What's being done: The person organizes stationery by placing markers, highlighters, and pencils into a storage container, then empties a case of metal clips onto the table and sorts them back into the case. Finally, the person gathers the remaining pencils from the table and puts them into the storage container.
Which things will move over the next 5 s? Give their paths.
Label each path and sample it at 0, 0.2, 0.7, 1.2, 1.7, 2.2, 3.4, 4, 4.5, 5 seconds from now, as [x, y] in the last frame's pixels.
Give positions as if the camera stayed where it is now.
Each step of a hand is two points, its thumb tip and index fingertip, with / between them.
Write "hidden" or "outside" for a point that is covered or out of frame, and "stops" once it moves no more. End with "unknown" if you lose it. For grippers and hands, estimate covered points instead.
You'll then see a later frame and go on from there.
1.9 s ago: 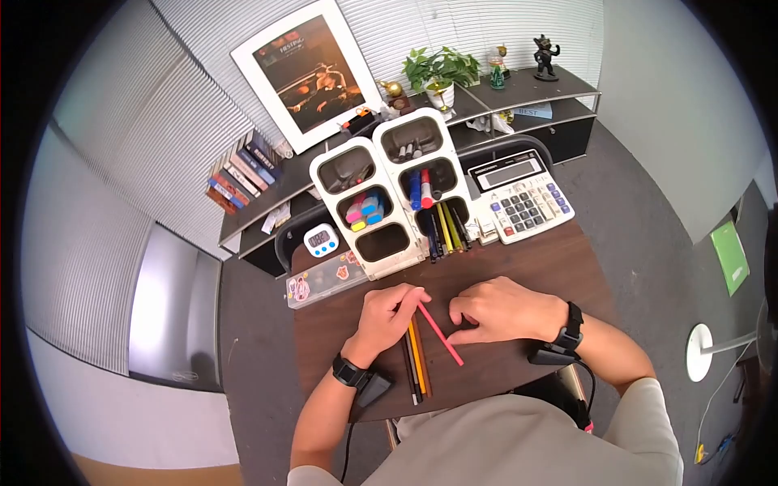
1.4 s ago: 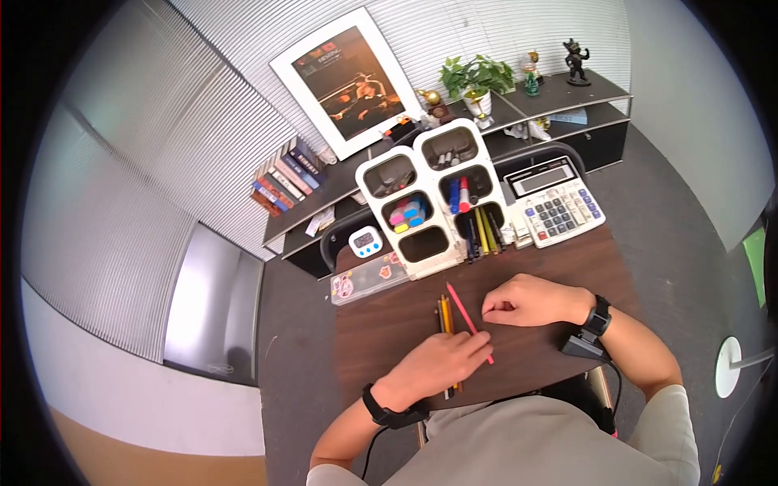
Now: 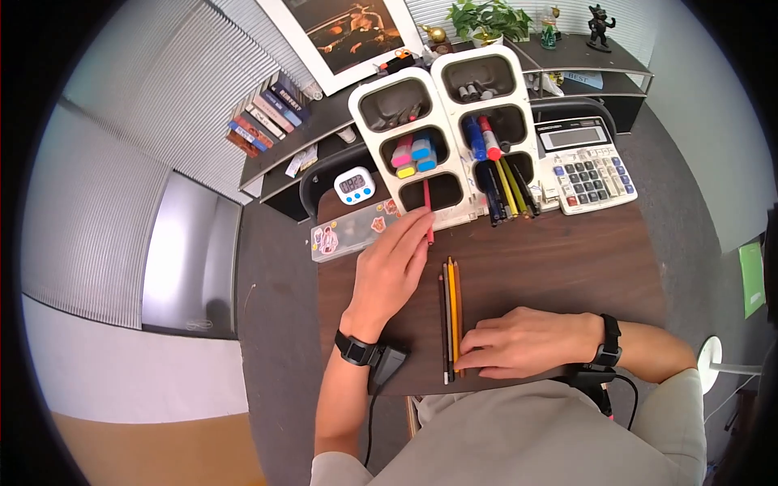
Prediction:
light brown pencil: [461, 317] [461, 311] [467, 310] [471, 295] [475, 286] [483, 274] [491, 274] [472, 257] [439, 213] [428, 210]
left hand: [419, 241]/[429, 217] [408, 240]/[418, 217] [410, 243]/[418, 226] [413, 245]/[421, 226] [418, 246]/[426, 228] [419, 248]/[428, 228] [419, 248]/[424, 226] [430, 254]/[417, 208] [440, 262]/[420, 211] [449, 267]/[442, 228]
right hand: [486, 374]/[466, 365] [485, 380]/[468, 371] [488, 371]/[488, 358] [494, 359]/[502, 347] [502, 340]/[509, 325] [515, 315]/[516, 309] [531, 296]/[532, 288] [497, 298]/[489, 294] [478, 283]/[456, 228] [480, 299]/[459, 257]

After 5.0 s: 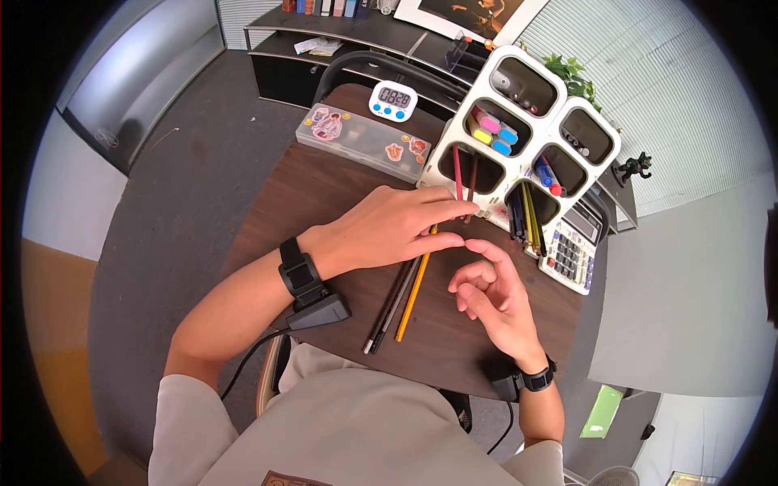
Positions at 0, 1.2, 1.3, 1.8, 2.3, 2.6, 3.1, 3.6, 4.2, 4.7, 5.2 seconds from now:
yellow pencil: [416, 286] [440, 277] [435, 269] [468, 273] [495, 264] [483, 245] [477, 188] stops
gray pencil with black end: [396, 300] [396, 300] [396, 300] [396, 300] [396, 300] [396, 300] [396, 300] [396, 300] [408, 306] [462, 283] [493, 288]
left hand: [451, 245]/[473, 207] [451, 227]/[470, 190] [456, 228]/[466, 194] [455, 225]/[458, 199] [454, 224]/[459, 193] [452, 233]/[470, 194] [453, 238]/[474, 194] [454, 211]/[429, 214] [453, 209]/[418, 220] stops
right hand: [460, 291]/[465, 242] [432, 337]/[436, 325] [438, 331]/[440, 322] [487, 313]/[491, 290] [488, 311]/[487, 302] [482, 287]/[477, 268] [478, 284]/[494, 220] [424, 340]/[403, 321] [412, 347]/[404, 330] [443, 319]/[455, 312] [498, 317]/[507, 293]

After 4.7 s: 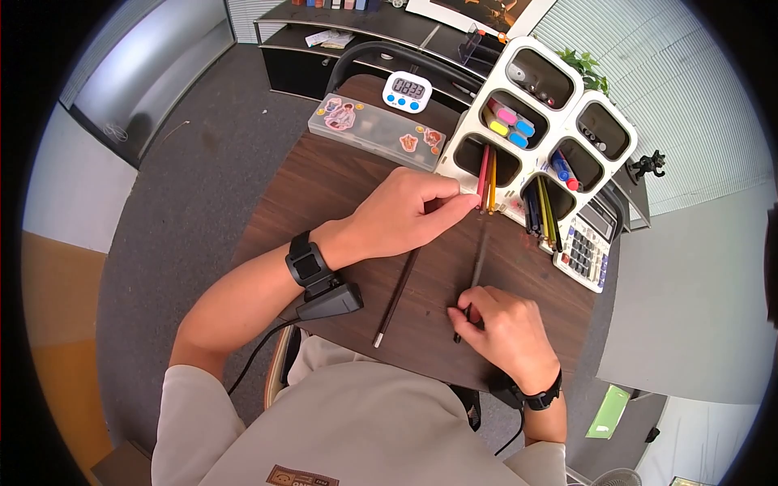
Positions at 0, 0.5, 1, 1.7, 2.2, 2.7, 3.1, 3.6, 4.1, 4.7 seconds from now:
gray pencil with black end: [477, 277] [508, 283] [483, 299] [461, 216] [481, 177] stops
dark brown pencil with white end: [397, 294] [397, 294] [397, 294] [397, 294] [402, 288] [416, 270] [410, 269] [454, 247] [465, 208] [479, 180]
left hand: [472, 204]/[432, 213] [471, 206]/[430, 214] [454, 204]/[463, 206] [443, 295]/[486, 229] [460, 221]/[483, 196] [467, 230]/[494, 191] [467, 211]/[491, 192] [441, 180]/[463, 164] [465, 250]/[486, 208] [460, 216]/[487, 185]
right hand: [457, 313]/[469, 307] [511, 313]/[521, 288] [493, 344]/[488, 329] [477, 255]/[454, 250] [396, 362]/[398, 329] [407, 334]/[414, 324] [406, 337]/[414, 322] [453, 310]/[466, 292] [469, 270]/[483, 229] [465, 270]/[482, 214]

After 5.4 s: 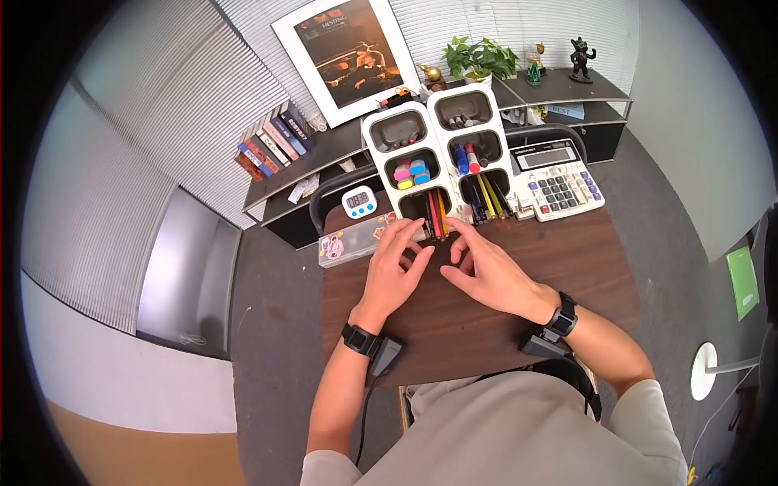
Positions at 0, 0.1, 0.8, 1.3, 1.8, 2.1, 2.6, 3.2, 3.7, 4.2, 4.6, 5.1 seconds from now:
left hand: [429, 252]/[422, 219] [430, 251]/[423, 219] [430, 252]/[425, 219] [430, 253]/[423, 217] [430, 251]/[428, 218] [426, 244]/[430, 220] [425, 243]/[429, 220] [426, 243]/[429, 218] [427, 244]/[429, 217] [430, 247]/[428, 217] [420, 250]/[416, 218] [358, 236]/[358, 224]
right hand: [447, 274]/[445, 222] [447, 275]/[448, 220] [443, 261]/[449, 211] [443, 256]/[443, 210] [441, 254]/[437, 210] [441, 256]/[435, 210] [442, 255]/[434, 211] [443, 254]/[435, 210] [443, 255]/[436, 209] [445, 256]/[438, 206] [454, 264]/[446, 213] [476, 253]/[455, 224]

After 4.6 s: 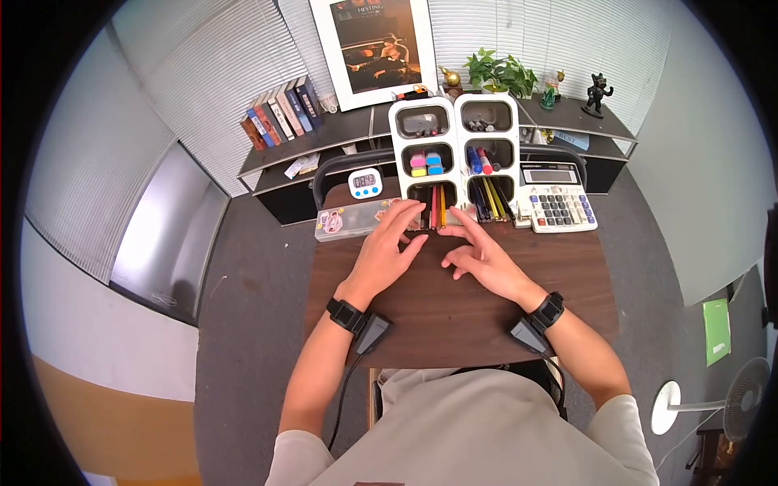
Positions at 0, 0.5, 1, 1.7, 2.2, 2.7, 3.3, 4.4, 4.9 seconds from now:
translucent plastic case with stickers: [362, 220] [362, 220] [360, 220] [348, 229] [374, 287] [470, 284] [465, 284] [469, 280] [469, 279]
left hand: [422, 237]/[425, 206] [362, 214]/[365, 202] [373, 240]/[357, 205] [358, 247]/[338, 220] [374, 308]/[371, 265] [469, 303]/[470, 263] [465, 302]/[461, 265] [441, 261]/[424, 258] [440, 262]/[421, 260]
right hand: [453, 256]/[452, 208] [476, 249]/[459, 219] [486, 237]/[470, 216] [472, 252]/[456, 241] [463, 269]/[452, 257] [499, 307]/[484, 255] [492, 301]/[473, 257] [508, 255]/[509, 254] [507, 255]/[509, 254]

